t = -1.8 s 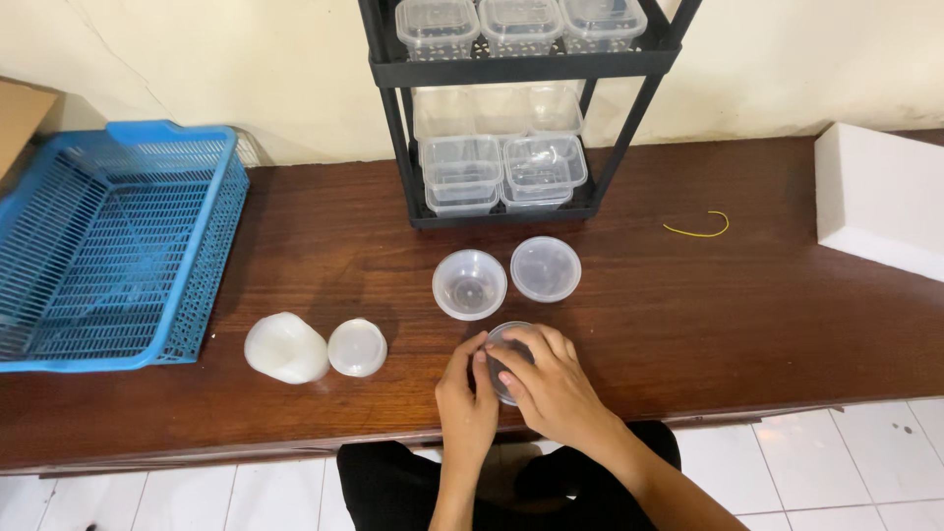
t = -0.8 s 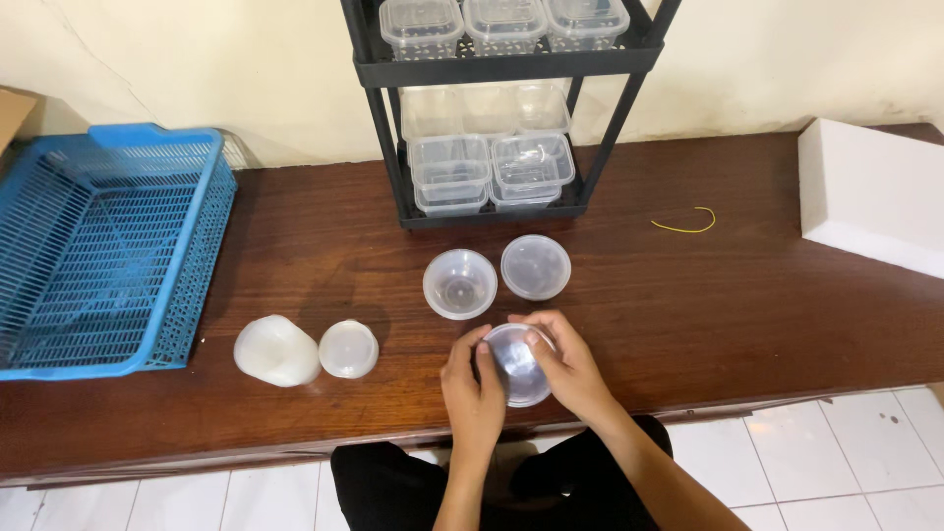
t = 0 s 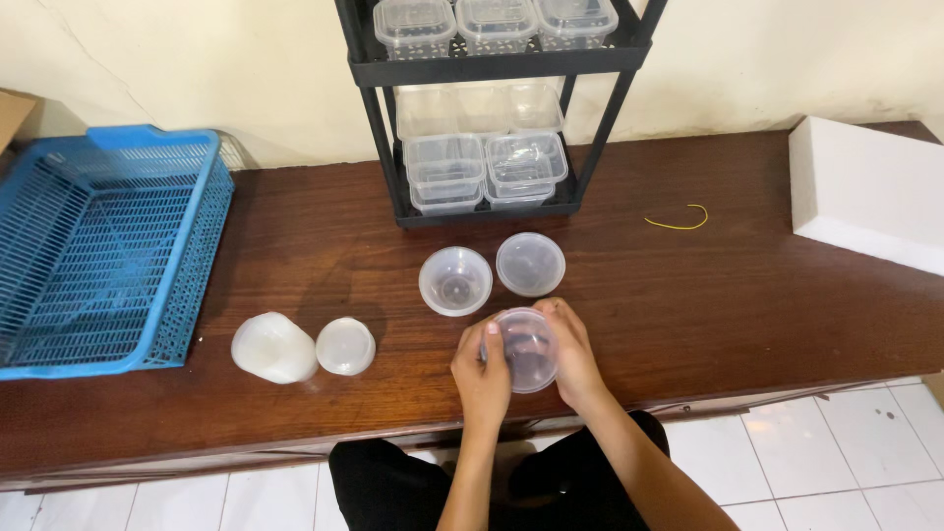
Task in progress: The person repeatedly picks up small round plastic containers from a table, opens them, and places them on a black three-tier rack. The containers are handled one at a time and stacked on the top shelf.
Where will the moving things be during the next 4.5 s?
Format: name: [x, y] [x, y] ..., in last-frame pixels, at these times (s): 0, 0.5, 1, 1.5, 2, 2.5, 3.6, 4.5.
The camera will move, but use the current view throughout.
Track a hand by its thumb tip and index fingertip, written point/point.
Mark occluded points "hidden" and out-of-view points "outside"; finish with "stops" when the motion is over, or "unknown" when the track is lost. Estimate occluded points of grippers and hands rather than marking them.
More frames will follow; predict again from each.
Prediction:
round clear container with lid: [521, 350] [527, 330] [527, 341] [522, 342] [528, 351] [537, 345] outside outside
left hand: [492, 324]/[503, 315] [503, 328]/[504, 313] [500, 326]/[506, 315] [502, 333]/[488, 318] [544, 403]/[492, 330] [546, 390]/[489, 319] outside outside
right hand: [550, 305]/[533, 314] [567, 299]/[543, 299] [560, 309]/[545, 320] [556, 323]/[541, 300] [554, 370]/[554, 317] [547, 394]/[566, 312] outside outside

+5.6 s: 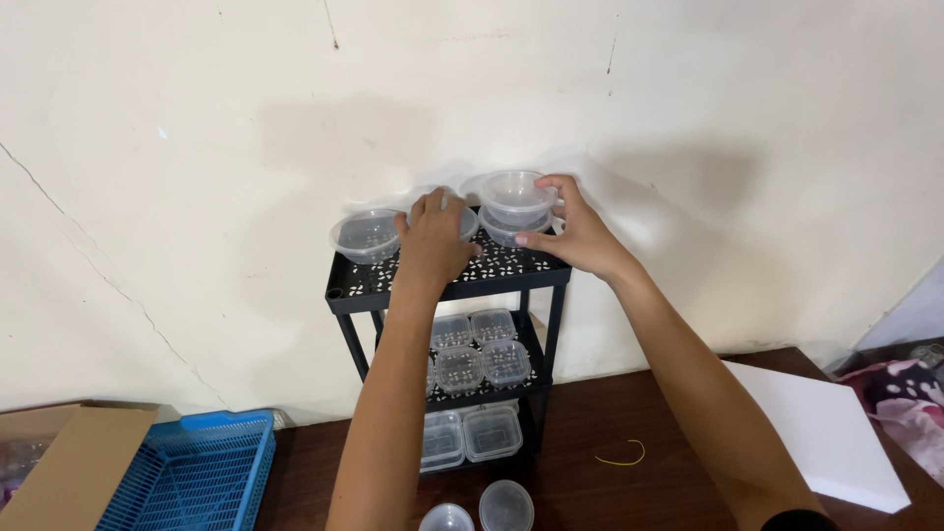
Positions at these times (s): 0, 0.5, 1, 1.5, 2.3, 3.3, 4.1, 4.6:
round clear container with lid: [516, 198] [518, 200] [525, 211] [520, 217] [525, 218] [512, 189] [518, 187] hidden
round clear container with lid: [451, 223] [445, 222] [433, 221] [441, 220] [451, 223] [458, 245] [460, 247] hidden
round clear container with lid: [515, 226] [504, 225] [511, 241] [507, 245] [521, 248] [511, 217] [518, 217] hidden
left hand: [475, 253]/[463, 201] [483, 248]/[482, 179] [497, 260]/[496, 193] [435, 246]/[449, 224] [454, 245]/[457, 227] [438, 276]/[451, 251] [449, 261]/[460, 240] [489, 486]/[495, 473]
right hand: [516, 239]/[537, 180] [522, 238]/[532, 181] [533, 253]/[537, 200] [535, 248]/[532, 205] [534, 271]/[536, 201] [511, 233]/[530, 166] [531, 229]/[566, 169] [536, 471]/[541, 462]

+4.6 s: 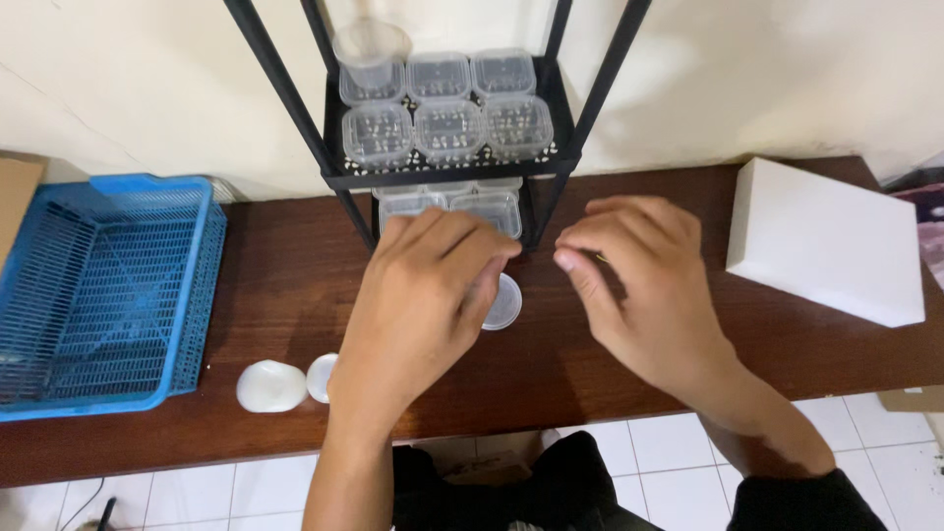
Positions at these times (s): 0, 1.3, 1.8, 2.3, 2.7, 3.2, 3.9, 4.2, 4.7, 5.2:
round clear plastic bowl: hidden [432, 320] [430, 320] [431, 321] [432, 322] [435, 326] [464, 370] [474, 376] [482, 380] [482, 373]
round clear plastic lid: hidden [493, 298] [487, 301] [495, 303] [490, 305] [495, 308] [517, 335] [544, 336] [486, 364] [483, 370]
left hand: [496, 271]/[507, 254] [454, 344]/[443, 338] [448, 345]/[444, 341] [448, 349]/[444, 345] [449, 351]/[445, 345] [452, 352]/[449, 348] [479, 402]/[468, 400] [487, 410]/[473, 396] [490, 413]/[465, 375] [491, 411]/[464, 372]
right hand: [561, 260]/[570, 249] [507, 324]/[504, 320] [505, 324]/[503, 322] [504, 330]/[504, 326] [504, 332]/[505, 329] [509, 331]/[511, 328] [554, 345]/[557, 338] [579, 341]/[578, 333] [518, 347]/[513, 341] [511, 354]/[507, 345]

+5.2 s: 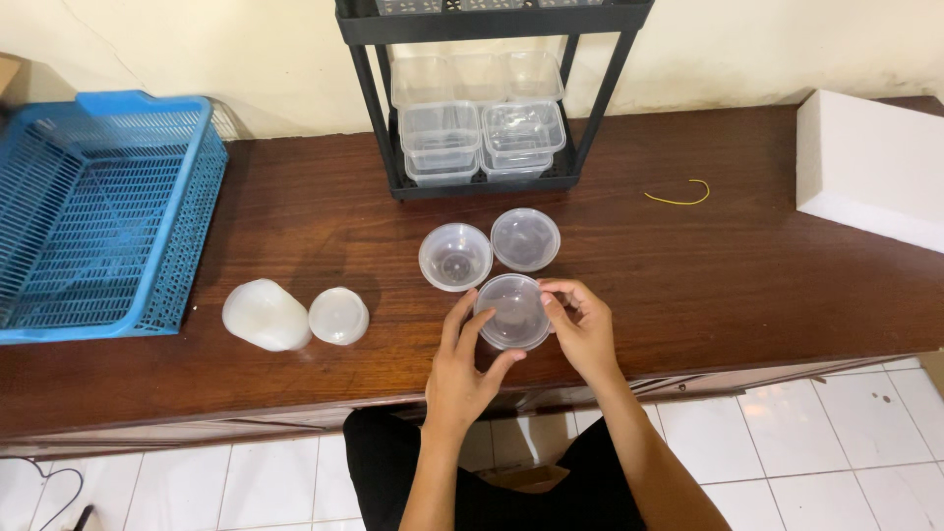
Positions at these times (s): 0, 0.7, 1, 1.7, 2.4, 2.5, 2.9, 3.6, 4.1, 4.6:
round clear plastic bowl: [512, 314] [513, 323] [517, 327] [516, 327] [527, 351] [525, 352] [527, 354] [522, 340] stops
round clear plastic lid: [512, 311] [513, 320] [517, 325] [516, 326] [527, 348] [525, 349] [527, 351] [523, 337] stops
left hand: [525, 354]/[491, 309] [510, 348]/[492, 302] [519, 349]/[492, 302] [525, 357]/[491, 299] [491, 315]/[504, 320] [491, 315]/[505, 325] [503, 324]/[512, 320] [492, 322]/[502, 322] [494, 321]/[495, 303] [494, 323]/[484, 307]
right hand: [545, 295]/[540, 288] [544, 301]/[547, 298] [547, 309]/[533, 284] [533, 312]/[524, 290] [544, 308]/[529, 315] [541, 309]/[527, 316] [545, 307]/[532, 313] [547, 306]/[535, 308] [551, 307]/[532, 301] [554, 314]/[542, 295]

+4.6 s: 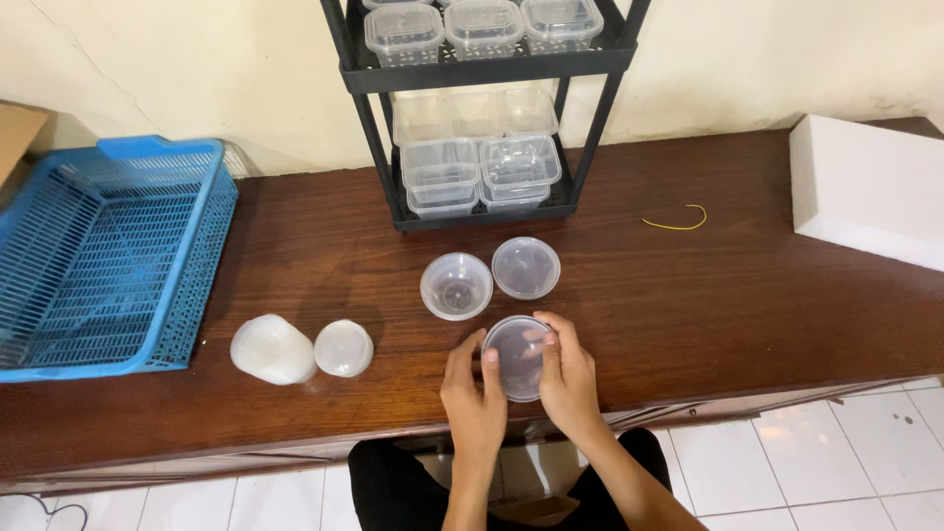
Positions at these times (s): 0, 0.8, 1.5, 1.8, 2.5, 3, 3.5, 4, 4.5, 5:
round clear plastic bowl: [519, 358] [511, 343] [540, 278] [556, 182] outside outside outside outside outside outside
round clear plastic lid: [519, 357] [511, 342] [540, 274] [556, 177] outside outside outside outside outside outside
left hand: [490, 346]/[481, 329] [525, 386]/[478, 338] [564, 338]/[496, 264] [599, 270]/[481, 177] outside outside outside outside outside outside
right hand: [551, 335]/[538, 315] [525, 382]/[540, 314] [568, 350]/[588, 240] [605, 286]/[622, 151] outside outside outside outside outside outside

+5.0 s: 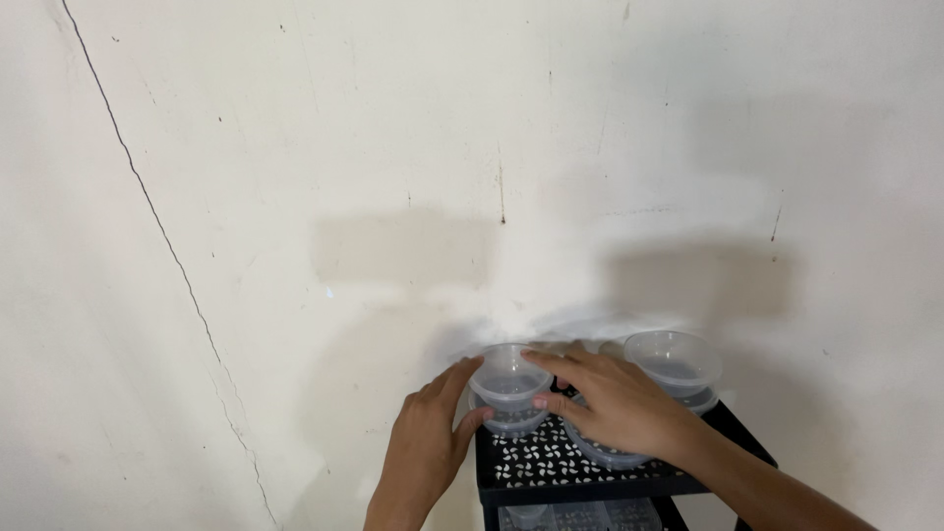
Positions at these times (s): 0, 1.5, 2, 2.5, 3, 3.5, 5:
left hand: [490, 410]/[476, 361] outside outside outside outside outside outside
right hand: [533, 399]/[523, 353] outside outside outside outside outside outside

